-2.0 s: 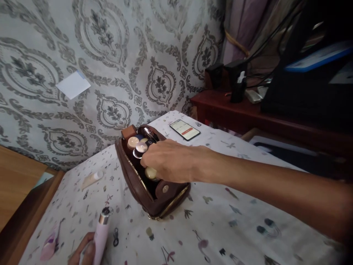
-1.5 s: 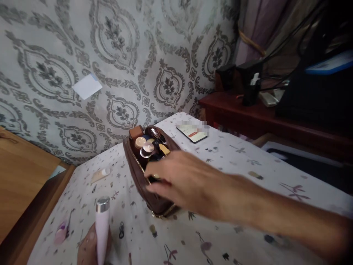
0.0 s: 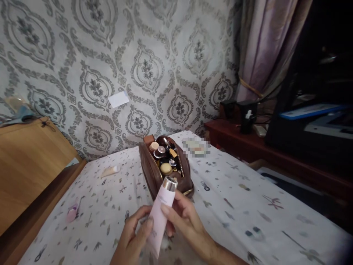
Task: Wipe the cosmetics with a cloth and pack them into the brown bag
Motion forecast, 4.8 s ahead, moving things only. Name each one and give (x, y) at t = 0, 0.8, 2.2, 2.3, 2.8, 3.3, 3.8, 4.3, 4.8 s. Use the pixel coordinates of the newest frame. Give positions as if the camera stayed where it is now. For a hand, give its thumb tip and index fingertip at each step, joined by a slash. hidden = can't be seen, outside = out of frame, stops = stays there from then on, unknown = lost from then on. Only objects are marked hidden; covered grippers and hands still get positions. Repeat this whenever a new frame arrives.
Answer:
pale pink tube with silver cap: (161, 214) (219, 158) (159, 161) (159, 160) (161, 161) (159, 160) stops
small white cloth: hidden hidden (153, 200) (152, 200) (152, 201) (151, 206) (149, 204) (150, 206) (129, 196)
left hand: (151, 214)/(152, 208) (161, 187)/(166, 178) (158, 192)/(164, 181) (158, 192)/(164, 181) (156, 192)/(164, 181) (156, 197)/(162, 182) (153, 197)/(162, 182) (154, 198)/(162, 182) (131, 194)/(136, 185)
right hand: (161, 205)/(158, 201) (239, 149)/(244, 139) (159, 155)/(159, 158) (159, 155)/(160, 157) (161, 154)/(164, 159) (161, 154)/(160, 153) (166, 163)/(154, 153) (161, 160)/(155, 154) (143, 171)/(137, 167)

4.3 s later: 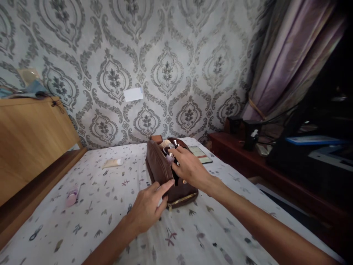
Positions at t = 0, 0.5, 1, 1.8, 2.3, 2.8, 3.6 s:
white and purple tube with pink cap: (72, 197) (72, 197) (93, 200) (131, 207) (139, 198) (132, 228) (135, 197)
small white cloth: (160, 202) (137, 190) (132, 192) (122, 196) (124, 195) (128, 204) (120, 193)
left hand: (164, 196)/(173, 182) (140, 188)/(145, 180) (84, 184)/(80, 182) (133, 196)/(131, 199) (133, 191)/(135, 193) (135, 197)/(135, 191) (130, 185)/(124, 194)
right hand: (175, 160)/(168, 154) (163, 168)/(156, 163) (131, 220)/(124, 219) (138, 198)/(136, 205) (138, 198)/(138, 200) (133, 210)/(140, 222) (144, 194)/(145, 194)

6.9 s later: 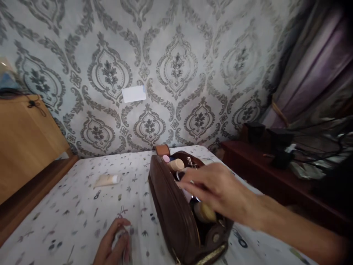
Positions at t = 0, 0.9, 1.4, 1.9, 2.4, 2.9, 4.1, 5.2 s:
cream tube with white cap: (106, 180) (108, 185) outside outside outside outside (114, 258) (118, 262)
small white cloth: hidden hidden (114, 252) outside outside outside (100, 256) (99, 242)
left hand: (125, 222)/(128, 225) (113, 190)/(112, 185) (126, 245)/(128, 236) (124, 258)/(126, 259) (126, 259)/(129, 241) (101, 251)/(114, 228) (115, 248)/(114, 223) (108, 243)/(114, 221)
right hand: (178, 182)/(190, 195) outside outside outside outside outside outside (131, 257)/(137, 245)

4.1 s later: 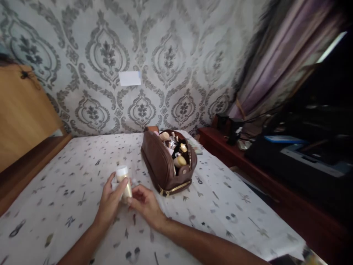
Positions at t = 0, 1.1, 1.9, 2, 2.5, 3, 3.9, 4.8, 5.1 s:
cream tube with white cap: (125, 184) (127, 187) (125, 191) (124, 189) (124, 186) (123, 188) (134, 192) (126, 191) (128, 191)
small white cloth: (115, 184) (113, 179) (121, 180) (119, 180) (112, 180) (106, 176) (126, 178) (117, 177) (116, 172)
left hand: (127, 175)/(121, 171) (121, 176)/(122, 169) (120, 176)/(122, 181) (114, 172)/(120, 175) (110, 170)/(116, 171) (110, 170)/(115, 169) (140, 196)/(135, 189) (118, 177)/(117, 186) (128, 186)/(130, 177)
right hand: (127, 200)/(129, 197) (136, 182)/(138, 181) (131, 191)/(134, 188) (132, 190)/(136, 185) (128, 194)/(133, 185) (129, 192)/(131, 185) (135, 186)/(136, 195) (132, 189)/(131, 191) (133, 188)/(132, 191)

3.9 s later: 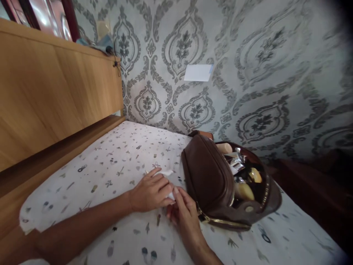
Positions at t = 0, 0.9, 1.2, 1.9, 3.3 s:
cream tube with white cap: (168, 194) (160, 187) (162, 189) (161, 180) (166, 177)
small white cloth: (164, 174) (155, 168) (157, 163) (151, 169) (157, 174)
left hand: (175, 202)/(170, 191) (157, 169)/(152, 177) (164, 183)/(167, 175) (156, 163)/(155, 166) (165, 169)/(168, 169)
right hand: (171, 187)/(168, 197) (168, 189)/(164, 189) (169, 188)/(165, 191) (172, 188)/(167, 190) (163, 194)/(167, 187)

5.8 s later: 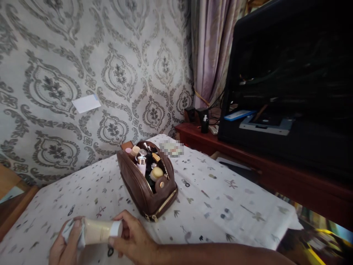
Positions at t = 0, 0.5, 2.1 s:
small white cloth: (74, 233) (85, 225) (74, 234)
left hand: (83, 220)/(81, 220) (94, 217)/(93, 217) (85, 213)/(84, 217)

